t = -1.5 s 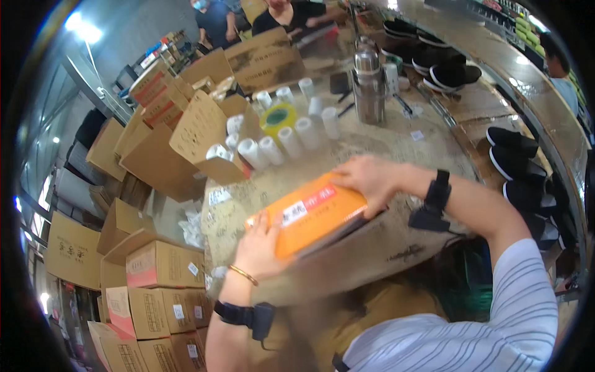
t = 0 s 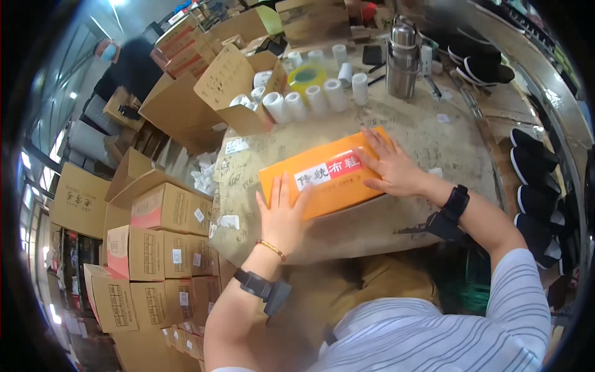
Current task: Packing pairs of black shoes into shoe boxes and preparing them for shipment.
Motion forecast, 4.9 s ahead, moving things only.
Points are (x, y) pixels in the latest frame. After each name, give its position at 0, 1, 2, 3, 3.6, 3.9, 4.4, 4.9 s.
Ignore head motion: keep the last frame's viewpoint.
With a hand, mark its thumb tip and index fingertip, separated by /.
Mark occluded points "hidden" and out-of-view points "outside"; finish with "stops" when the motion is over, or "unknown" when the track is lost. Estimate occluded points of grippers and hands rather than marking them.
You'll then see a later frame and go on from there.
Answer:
orange shoe box: (325, 175) (209, 366) hidden (200, 340) (200, 340) (200, 340) (200, 340) hidden
white label roll: (360, 88) (360, 88) (360, 88) (303, 276) (314, 258) (312, 258) (346, 169) (348, 89)
small white label sticker: hidden hidden hidden hidden (238, 334) (223, 342) hidden hidden
left hand: (307, 221)/(309, 182) outside/(212, 367) (278, 301)/(267, 295) (293, 285)/(286, 274) (237, 338)/(232, 346) (234, 342)/(225, 343) (332, 284)/(331, 271) (335, 285)/(332, 271)
right hand: (365, 182)/(357, 149) (294, 346)/(266, 324) (359, 101)/(361, 83) (318, 269)/(314, 267) (327, 244)/(324, 250) (325, 242)/(323, 249) (361, 168)/(362, 164) (349, 92)/(349, 84)

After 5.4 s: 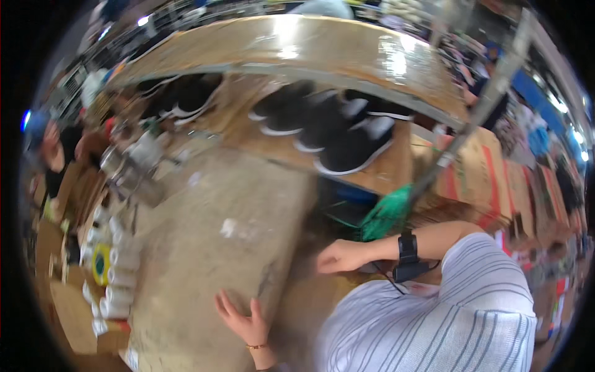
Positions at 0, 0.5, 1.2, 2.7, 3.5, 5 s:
stack of flat cardboard box blanks: (470, 172) (470, 172) (478, 176) (306, 232) (190, 314) (239, 317)
brown shoe box with red stripe: hidden hidden hidden hidden (191, 305) (158, 317)
left hand: (252, 300)/(222, 290) (278, 305)/(241, 275) (276, 278)/(251, 244) (243, 290)/(213, 253) outside (125, 360)/(123, 342)
right hand: (321, 273)/(321, 271) (351, 256)/(348, 258) (491, 202)/(482, 206) (458, 171)/(447, 147) (242, 233)/(228, 231) (162, 300)/(143, 284)

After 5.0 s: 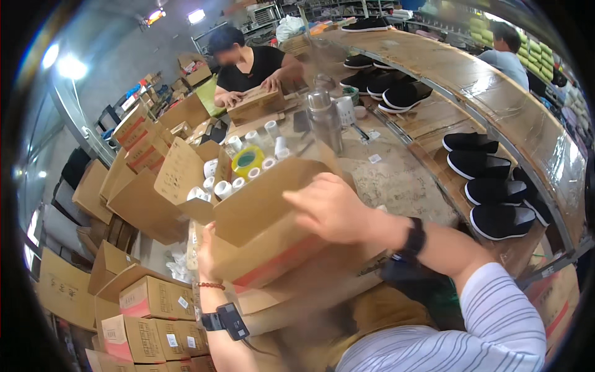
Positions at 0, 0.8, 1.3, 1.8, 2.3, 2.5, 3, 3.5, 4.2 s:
brown shoe box with red stripe: (274, 228) (301, 233) (301, 225) (300, 228) (290, 232) (266, 239) (286, 237) (287, 228) (296, 233)
black slip-on shoe: (470, 143) (470, 143) (465, 142) (441, 130) (390, 206) (341, 220) (301, 242) (301, 242) hidden
black slip-on shoe: (478, 166) (478, 166) (478, 166) (446, 158) (435, 166) (403, 193) (354, 188) (306, 243) hidden
left hand: (208, 231)/(217, 221) (261, 251)/(238, 220) (268, 249)/(250, 224) (273, 253)/(256, 230) (314, 274)/(306, 257) (340, 263)/(316, 234) (266, 259)/(266, 250) (264, 251)/(232, 232) (286, 271)/(266, 230)
right hand: (306, 219)/(301, 198) (324, 203)/(321, 172) (436, 149)/(442, 147) (450, 126)/(452, 134) (418, 156)/(394, 146) (391, 177)/(364, 168) (348, 198)/(339, 186) (334, 170)/(331, 165) (348, 231)/(307, 201)

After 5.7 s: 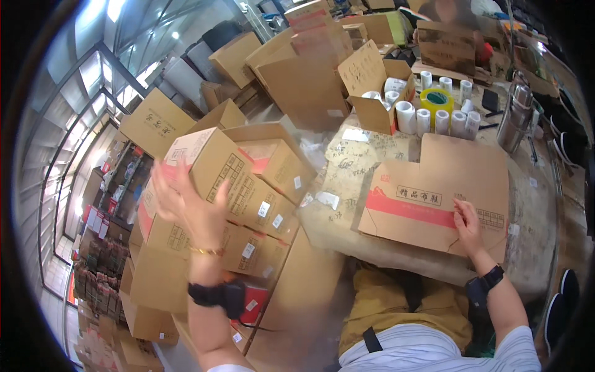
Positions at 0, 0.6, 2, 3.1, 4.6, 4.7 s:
stack of flat cardboard box blanks: (437, 200) (437, 200) (434, 201) (452, 241) stops
brown shoe box with red stripe: (437, 200) (437, 200) (435, 201) (442, 200) (457, 169) (450, 167)
left hand: (213, 180)/(166, 165) (361, 234)/(350, 204) (362, 225)/(350, 207) (363, 232)/(377, 214) (420, 164)/(404, 123) (419, 163)/(404, 125)
right hand: (456, 214)/(455, 202) (471, 216)/(469, 209) (474, 252)/(497, 228) (455, 245)/(458, 227) (512, 151)/(515, 143) (513, 149)/(515, 143)

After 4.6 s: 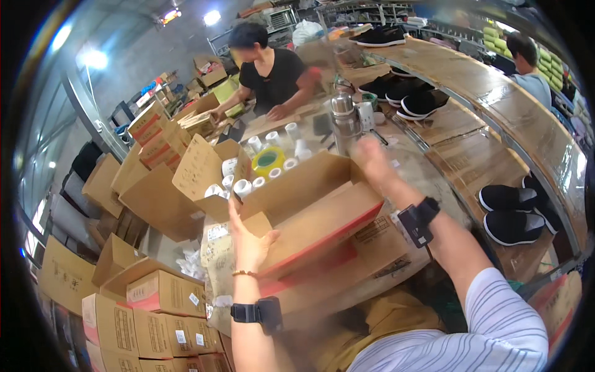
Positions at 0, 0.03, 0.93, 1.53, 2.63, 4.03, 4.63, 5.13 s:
brown shoe box with red stripe: (302, 216) (296, 219) (310, 231) (307, 231) (302, 233) (317, 245) (153, 361) hidden
black slip-on shoe: (507, 198) (507, 198) (499, 194) (482, 189) (294, 211) hidden hidden hidden
black slip-on shoe: (513, 227) (513, 227) (513, 227) (467, 227) (307, 246) hidden hidden hidden
left hand: (266, 236)/(234, 211) (264, 236)/(235, 213) (287, 249)/(272, 227) (288, 256)/(276, 233) (320, 261)/(324, 253) (322, 281)/(301, 242) outside/(211, 370) unknown
right hand: (339, 167)/(339, 157) (341, 164)/(341, 156) (479, 193)/(486, 188) (487, 184)/(476, 182) (336, 211)/(329, 209) (368, 228)/(358, 199) (310, 347)/(258, 299) (290, 324)/(276, 318)

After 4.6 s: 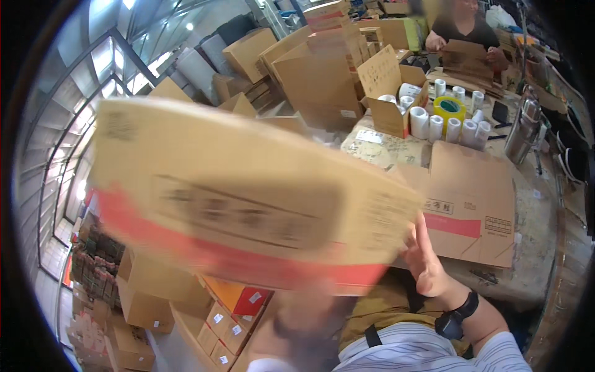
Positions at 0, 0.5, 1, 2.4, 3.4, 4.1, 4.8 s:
brown shoe box with red stripe: (251, 200) (151, 185) (159, 169) hidden hidden hidden hidden
brown shoe box with red stripe: (465, 205) (465, 205) (465, 205) (481, 179) (482, 200) (487, 205) (477, 201)
left hand: (294, 270)/(308, 242) (111, 196)/(126, 183) (154, 186)/(116, 198) (401, 145)/(414, 145) (429, 182)/(431, 156) (451, 213)/(455, 187) (461, 217)/(463, 190)
right hand: (430, 281)/(415, 210) (405, 251)/(396, 239) (452, 256)/(448, 249) (505, 228)/(517, 196) (503, 193)/(521, 169) unknown

